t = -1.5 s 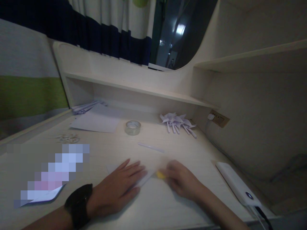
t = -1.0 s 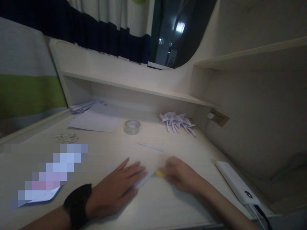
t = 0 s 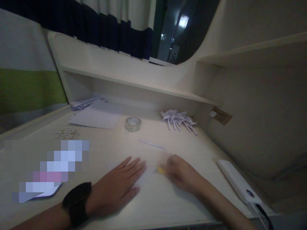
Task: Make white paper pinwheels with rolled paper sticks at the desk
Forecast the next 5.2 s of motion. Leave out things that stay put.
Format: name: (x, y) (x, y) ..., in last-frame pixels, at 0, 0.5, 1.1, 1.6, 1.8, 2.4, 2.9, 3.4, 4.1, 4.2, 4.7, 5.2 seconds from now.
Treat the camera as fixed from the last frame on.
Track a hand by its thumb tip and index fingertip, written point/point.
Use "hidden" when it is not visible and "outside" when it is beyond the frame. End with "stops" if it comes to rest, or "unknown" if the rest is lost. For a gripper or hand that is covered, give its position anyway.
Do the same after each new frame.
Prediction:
white paper square with diagonal creases: (142, 177) (142, 176) (142, 176) (142, 176) (142, 176) (135, 177) (130, 185) (143, 175) (143, 171) stops
yellow utility knife: (162, 171) (162, 171) (163, 171) (163, 171) (163, 171) (178, 168) (179, 161) (180, 177) (167, 179) (167, 180) (165, 180) (166, 182)
right hand: (169, 173)/(162, 172) (170, 174)/(162, 171) (171, 174)/(161, 169) (170, 175)/(161, 169) (172, 172)/(164, 167) (183, 174)/(176, 165) (187, 171)/(177, 159) (178, 186)/(173, 176) (171, 183)/(169, 184) (170, 183)/(168, 185) (167, 183)/(164, 183) (170, 186)/(169, 189)

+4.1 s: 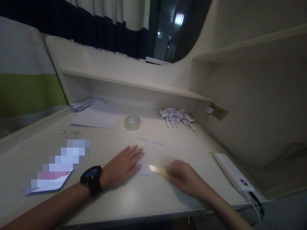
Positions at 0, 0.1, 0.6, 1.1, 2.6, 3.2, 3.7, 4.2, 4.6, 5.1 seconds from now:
white paper square with diagonal creases: (143, 166) (143, 166) (144, 167) (143, 165) (143, 170) (142, 171) (139, 171) stops
yellow utility knife: (166, 172) (165, 173) (164, 173) (164, 175) (155, 179) (155, 179) (154, 180) stops
left hand: (141, 167)/(145, 154) (141, 168)/(146, 154) (141, 169)/(147, 158) (141, 168)/(145, 157) (141, 169)/(142, 161) (141, 169)/(145, 158) stops
right hand: (170, 176)/(168, 176) (168, 176)/(166, 177) (165, 176)/(163, 176) (168, 178)/(167, 181) (159, 183)/(159, 185) (159, 184)/(157, 185) stops

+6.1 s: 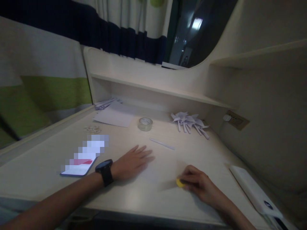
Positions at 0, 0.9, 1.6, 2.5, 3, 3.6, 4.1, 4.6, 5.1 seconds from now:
white paper square with diagonal creases: (148, 166) (144, 168) (157, 157) (156, 157) (155, 152) (155, 145) (148, 145) (146, 147) (144, 152)
yellow utility knife: (181, 183) (191, 150) (197, 155) stops
left hand: (147, 165)/(155, 158) (142, 180)/(146, 153) (154, 168)/(154, 145) (149, 155)/(145, 158) (145, 141)/(144, 141) (140, 132)/(140, 130) (145, 140)/(150, 136) (144, 137)/(149, 139) (146, 139)/(150, 152)
right hand: (182, 186)/(178, 183) (192, 153)/(190, 152) (155, 144)/(155, 145) (157, 148)/(157, 150) (162, 141)/(162, 143) (162, 139)/(164, 144) (158, 152)/(153, 150) (153, 149)/(156, 150) (147, 160)/(150, 162)

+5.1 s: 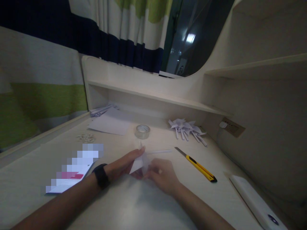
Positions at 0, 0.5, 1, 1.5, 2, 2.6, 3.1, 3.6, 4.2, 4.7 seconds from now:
white paper square with diagonal creases: (141, 164) (142, 170) (144, 164) (150, 152) (147, 147) (144, 153) (143, 157) (141, 159) (138, 162) (151, 163)
left hand: (144, 148)/(148, 163) (146, 154)/(150, 162) (145, 160)/(151, 156) (140, 149)/(139, 151) (135, 141)/(135, 142) (135, 140)/(134, 142) (136, 141)/(134, 144) (134, 144)/(132, 146) (132, 143)/(133, 144) (149, 167)/(151, 162)
right hand: (144, 173)/(148, 175) (144, 175)/(147, 159) (158, 155)/(155, 156) (166, 145)/(167, 144) (164, 149)/(166, 147) (161, 152)/(162, 151) (160, 154)/(160, 150) (159, 161)/(156, 155) (154, 165)/(153, 164) (155, 165)/(155, 161)

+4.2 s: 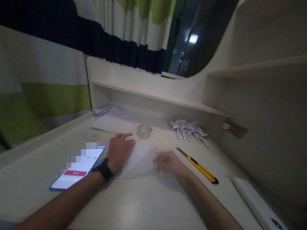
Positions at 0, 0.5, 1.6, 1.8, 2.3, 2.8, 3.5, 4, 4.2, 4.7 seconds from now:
white paper square with diagonal creases: (140, 161) (152, 162) (140, 163) (139, 163) (132, 167) stops
yellow utility knife: (198, 166) (198, 166) (192, 158) (191, 159) (185, 169) (197, 179) stops
left hand: (134, 142)/(135, 143) (151, 167)/(153, 162) (152, 189)/(156, 186) (154, 192)/(158, 187) (152, 193)/(163, 183) stops
right hand: (155, 165)/(154, 164) (157, 165)/(156, 161) (190, 161)/(191, 158) (188, 160)/(189, 161) (188, 174)/(176, 161) (188, 184)/(172, 176) stops

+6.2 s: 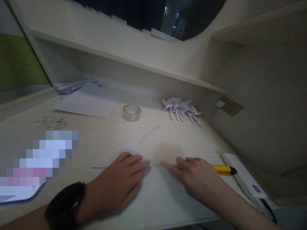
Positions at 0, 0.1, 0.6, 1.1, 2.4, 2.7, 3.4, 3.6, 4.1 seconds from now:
white paper square with diagonal creases: (113, 158) (113, 158) (113, 159) (113, 159) (113, 159) (118, 159) (134, 174) (139, 179) (132, 176)
yellow utility knife: (198, 167) (198, 168) (199, 168) (198, 168) (197, 168) (205, 163) (188, 157) (184, 153) (189, 150)
right hand: (181, 171)/(163, 163) (181, 171)/(164, 163) (181, 170)/(164, 163) (180, 171)/(164, 164) (183, 170)/(165, 163) (192, 165)/(170, 154) (180, 158)/(160, 148) (177, 154)/(160, 143) (179, 149)/(168, 137)

